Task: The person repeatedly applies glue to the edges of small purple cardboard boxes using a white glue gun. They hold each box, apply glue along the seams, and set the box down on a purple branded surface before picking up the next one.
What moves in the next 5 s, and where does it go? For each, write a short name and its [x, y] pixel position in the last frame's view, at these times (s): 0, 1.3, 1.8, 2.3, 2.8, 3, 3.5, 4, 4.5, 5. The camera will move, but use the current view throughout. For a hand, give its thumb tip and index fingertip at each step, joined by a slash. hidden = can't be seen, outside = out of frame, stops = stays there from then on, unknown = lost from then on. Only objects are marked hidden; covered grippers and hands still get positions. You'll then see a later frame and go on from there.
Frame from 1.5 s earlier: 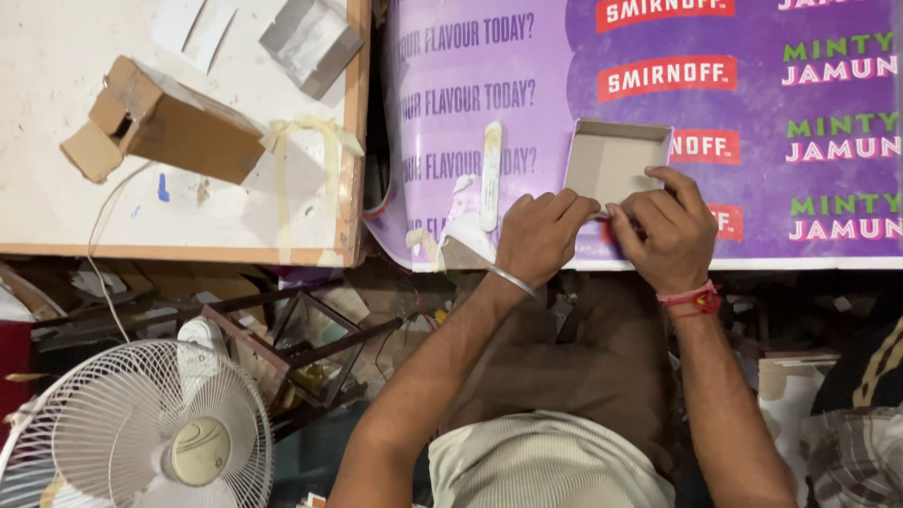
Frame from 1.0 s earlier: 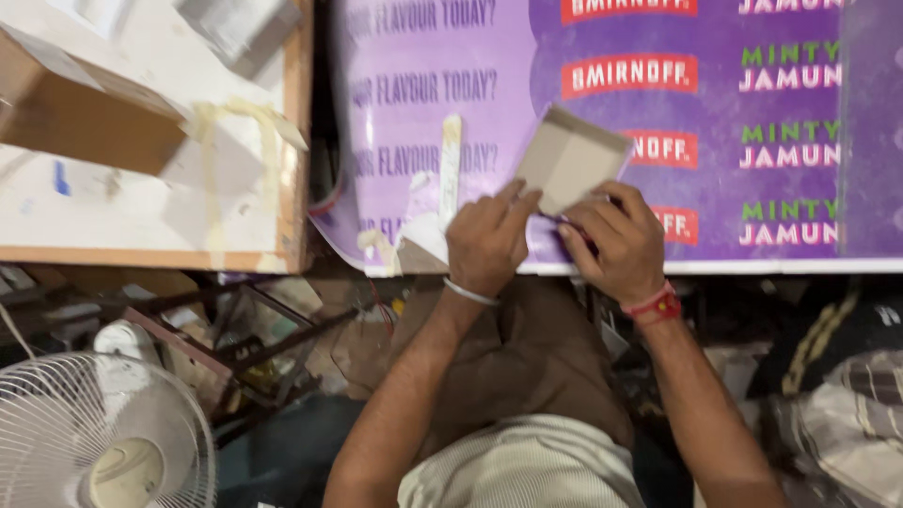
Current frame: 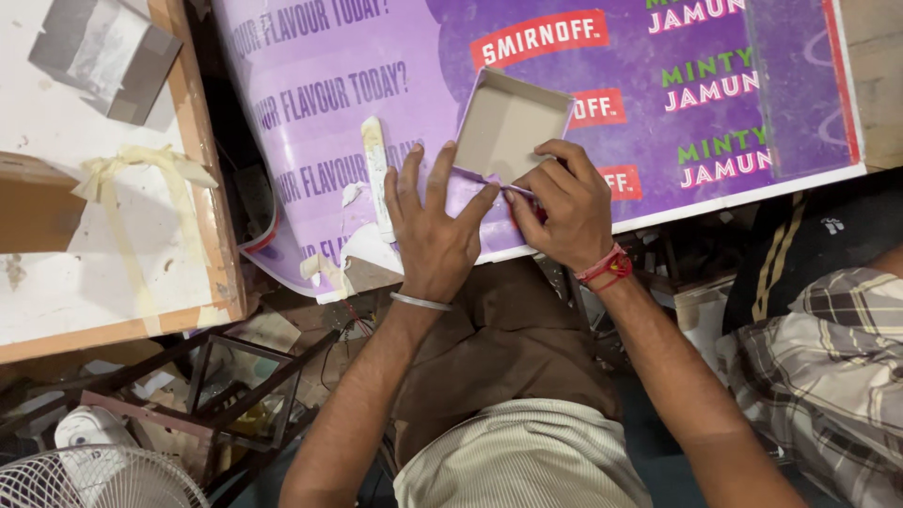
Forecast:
small purple cardboard box: [514, 131] [517, 140] [486, 149] [484, 155] [487, 146] [477, 146] [472, 157] [473, 144] [475, 151] [472, 155]
flat white stick tool: [378, 178] [385, 178] [440, 205] [447, 176] [462, 177] [435, 168] [448, 176] [468, 195] [476, 191] [486, 215]
left hand: [472, 205]/[495, 183] [407, 180]/[370, 157] [458, 217]/[454, 193] [457, 192]/[459, 162] [455, 181]/[459, 155] [436, 193]/[436, 168] [461, 197]/[460, 178] [469, 208]/[468, 187] [480, 204]/[478, 180] [489, 214]/[485, 191]
right hand: [513, 193]/[520, 182] [539, 166]/[567, 113] [517, 152]/[476, 106] [478, 172]/[462, 112] [488, 158]/[478, 100] [481, 164]/[468, 102] [477, 168]/[460, 110] [479, 162]/[471, 113] [482, 162]/[475, 113] [475, 160]/[466, 103]

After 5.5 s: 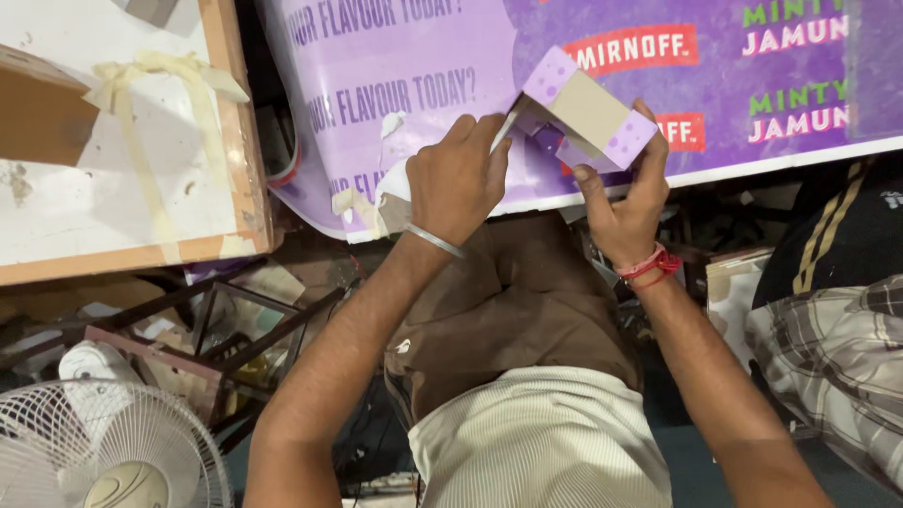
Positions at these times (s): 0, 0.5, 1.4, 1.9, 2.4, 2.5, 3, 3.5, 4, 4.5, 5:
small purple cardboard box: [584, 113] [572, 104] [578, 109] [579, 89] [583, 102] [586, 97] [576, 100] [605, 123] [606, 148] [609, 126] [607, 126]
flat white stick tool: [498, 137] [493, 125] [560, 165] [552, 152] [527, 154] [547, 168] [558, 172] [538, 165] [552, 186] [533, 120] [546, 129]
left hand: [509, 145]/[503, 123] [500, 144]/[495, 131] [541, 182]/[549, 154] [535, 187]/[543, 147] [527, 178]/[525, 160] [529, 190]/[533, 167] [540, 198]/[544, 171] [528, 188]/[527, 172] [533, 192]/[538, 168] [515, 167]/[521, 155] [534, 163]/[534, 150]
right hand: [576, 165]/[639, 114] [570, 161]/[615, 126] [567, 162]/[610, 131] [574, 152]/[611, 129] [567, 161]/[617, 129] [567, 162]/[620, 130] [574, 164]/[643, 90] [611, 165]/[696, 104] [587, 190]/[632, 155] [588, 187]/[633, 155] [593, 183]/[636, 149]

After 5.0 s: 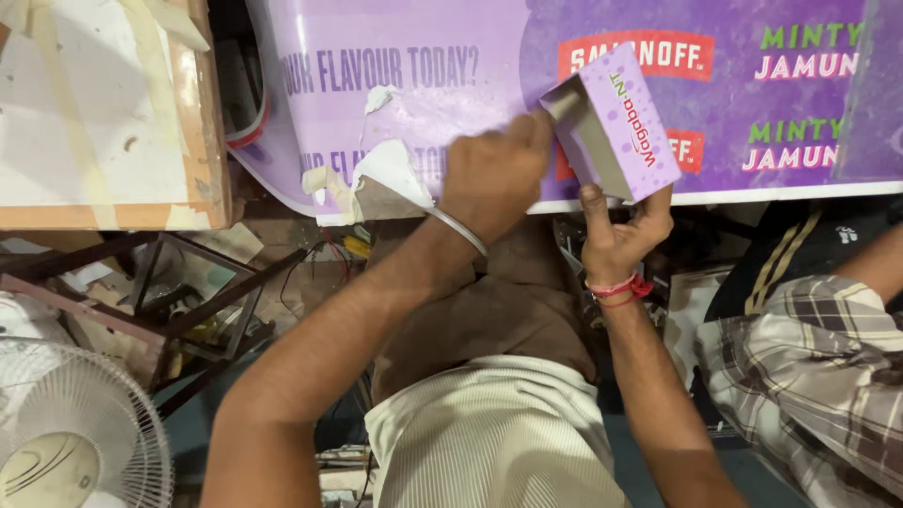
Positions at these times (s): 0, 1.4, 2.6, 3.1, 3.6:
small purple cardboard box: [611, 124] [616, 91] [601, 99] [620, 77] [615, 87]
flat white stick tool: [547, 120] [443, 73] [439, 91] [442, 91] [447, 88]
left hand: [530, 155]/[532, 141] [456, 109]/[444, 77] [449, 102]/[437, 76] [452, 102]/[441, 75] [454, 100]/[443, 71]
right hand: [588, 183]/[637, 152] [661, 154]/[754, 114] [618, 171]/[606, 174] [664, 25]/[675, 25] [655, 20]/[672, 23]

